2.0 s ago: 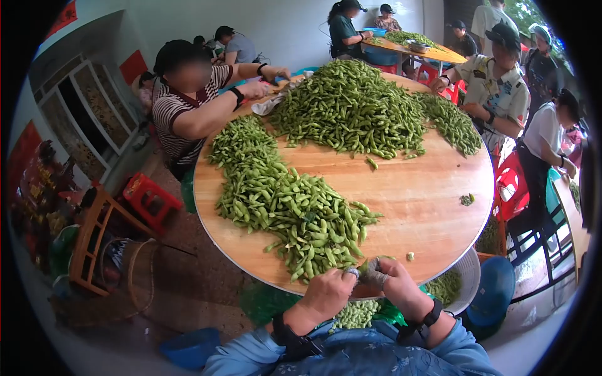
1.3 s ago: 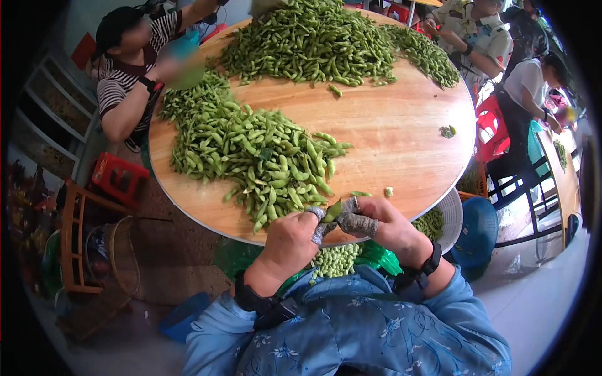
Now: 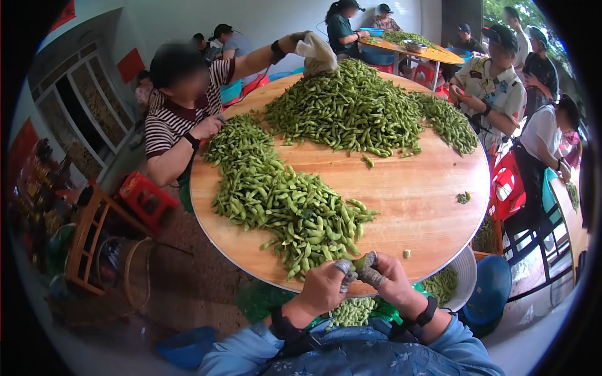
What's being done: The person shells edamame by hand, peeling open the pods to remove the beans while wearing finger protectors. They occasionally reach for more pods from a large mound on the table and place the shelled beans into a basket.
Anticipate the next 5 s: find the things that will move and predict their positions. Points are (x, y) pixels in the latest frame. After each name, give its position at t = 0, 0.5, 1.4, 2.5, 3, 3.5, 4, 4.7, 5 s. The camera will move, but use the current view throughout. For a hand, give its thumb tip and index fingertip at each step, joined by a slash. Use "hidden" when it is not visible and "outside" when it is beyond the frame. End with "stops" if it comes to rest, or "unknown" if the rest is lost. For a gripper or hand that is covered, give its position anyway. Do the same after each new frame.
green edamame pod: (359, 263) (354, 274) hidden hidden hidden hidden hidden hidden hidden
green edamame pod: hidden hidden hidden (368, 254) (370, 259) (365, 259) (360, 267) (407, 290) hidden
left hand: (351, 276)/(352, 265) (348, 279)/(350, 277) (354, 241)/(351, 242) (348, 268)/(353, 263) (352, 268)/(349, 270) (357, 268)/(356, 271) (355, 266)/(353, 270) (357, 303)/(365, 297) (365, 246)/(364, 240)
right hand: (359, 272)/(357, 272) (357, 285)/(358, 282) (400, 269)/(399, 251) (380, 262)/(372, 259) (378, 261)/(374, 265) (375, 264)/(371, 262) (368, 271)/(363, 270) (416, 289)/(415, 284) (451, 275)/(453, 265)

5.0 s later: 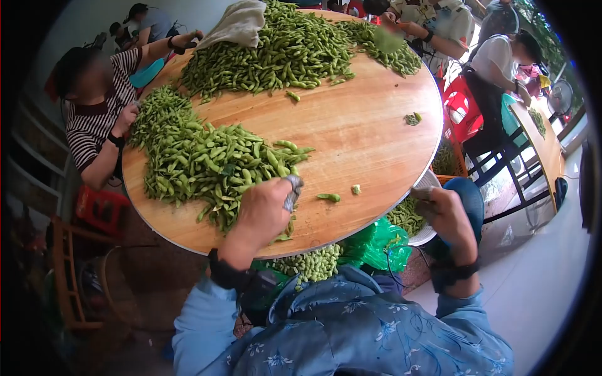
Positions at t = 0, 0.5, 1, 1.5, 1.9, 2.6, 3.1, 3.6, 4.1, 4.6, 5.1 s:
green edamame pod: (328, 197) (317, 208) (305, 219) (297, 208) (302, 214) (308, 217) (306, 220) (308, 227) (303, 228) (298, 229) (292, 230)
left hand: (299, 193)/(297, 185) (331, 195)/(327, 189) (294, 231)/(297, 215) (298, 224)/(287, 214) (298, 229)/(293, 221) (292, 236)/(295, 233) (292, 225)/(299, 227) (298, 228)/(304, 233) (293, 232)/(293, 223) (289, 230)/(289, 220) (291, 231)/(288, 216)
right hand: (415, 209)/(414, 196) (362, 212)/(358, 187) (327, 226)/(325, 218) (325, 212)/(321, 197) (315, 223)/(306, 221) (312, 221)/(310, 226) (313, 228)/(311, 229) (313, 231)/(302, 222) (306, 228)/(300, 222) (300, 235)/(295, 225) (303, 224)/(299, 227)

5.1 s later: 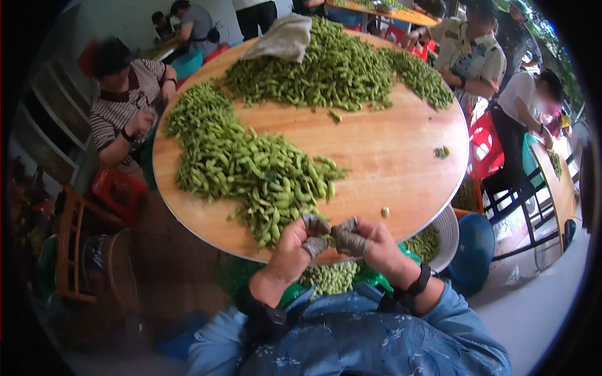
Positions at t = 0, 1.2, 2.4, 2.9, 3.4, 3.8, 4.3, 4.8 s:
left hand: (328, 241)/(327, 227) (331, 251)/(336, 239) (316, 195)/(318, 192) (316, 194)/(319, 190) (331, 233)/(335, 230) (331, 240)/(335, 235) (338, 249)/(331, 232) (328, 232)/(338, 243)
right hand: (341, 236)/(335, 238) (352, 242)/(344, 236) (384, 242)/(382, 233) (369, 227)/(363, 219) (355, 225)/(347, 227) (347, 230)/(343, 233) (351, 231)/(341, 229) (343, 237)/(338, 237)

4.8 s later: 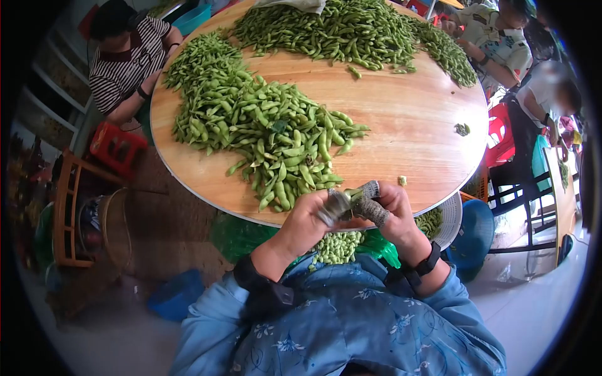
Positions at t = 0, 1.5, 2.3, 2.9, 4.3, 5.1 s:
green edamame pod: hidden hidden (355, 183) (363, 195) (359, 204) hidden
left hand: (347, 195)/(357, 211) (350, 138)/(356, 138) (347, 190)/(359, 203) (342, 207)/(340, 208) (349, 212)/(353, 205) (339, 167)/(337, 163)
right hand: (360, 204)/(355, 203) (401, 201)/(395, 181) (374, 197)/(374, 174) (376, 197)/(369, 207) (369, 219)/(369, 215) (457, 228)/(465, 226)

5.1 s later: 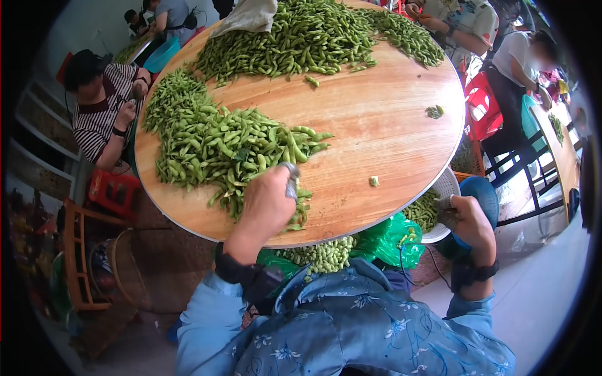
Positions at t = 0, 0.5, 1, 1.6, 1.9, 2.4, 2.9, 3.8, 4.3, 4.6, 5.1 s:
green edamame pod: hidden hidden (314, 190) (315, 191) (316, 198) (318, 197) (321, 203) (324, 209) (315, 224) (328, 220) (321, 245)
left hand: (299, 183)/(297, 180) (290, 165)/(280, 164) (305, 199)/(309, 198) (307, 201)/(307, 201) (317, 210)/(315, 202) (306, 218)/(310, 207) (318, 222)/(312, 212) (323, 227)/(327, 227) (310, 235)/(318, 228) (306, 233)/(310, 228) (330, 253)/(328, 243)
right hand: (442, 217)/(450, 214) (372, 190)/(370, 175) (330, 197)/(319, 195) (324, 203)/(316, 198) (332, 200)/(324, 195) (332, 205)/(322, 207) (329, 205)/(325, 206) (331, 220)/(329, 220) (331, 234)/(337, 229) (335, 220)/(337, 224) (342, 252)/(339, 246)

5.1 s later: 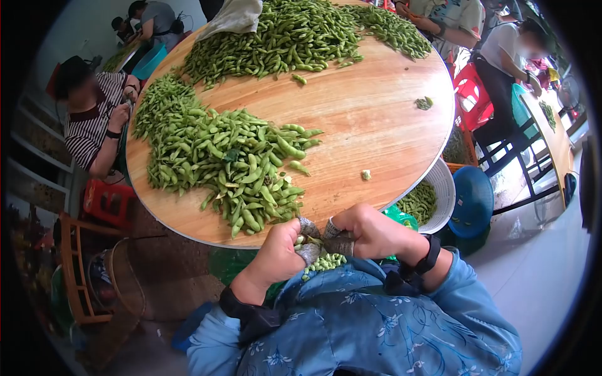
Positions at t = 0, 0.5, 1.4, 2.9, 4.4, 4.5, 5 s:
green edamame pod: (299, 168) (299, 168) (324, 203) (324, 209) hidden hidden hidden
left hand: (325, 249)/(323, 240) (311, 219)/(307, 205) (319, 209)/(321, 210) (319, 226)/(309, 219) (337, 264)/(334, 250) (337, 268)/(329, 250) (291, 175)/(283, 174)
right hand: (337, 247)/(334, 241) (435, 215)/(438, 206) (343, 212)/(336, 206) (332, 215)/(324, 212) (434, 204)/(443, 200) (434, 202)/(443, 200) (415, 204)/(429, 204)

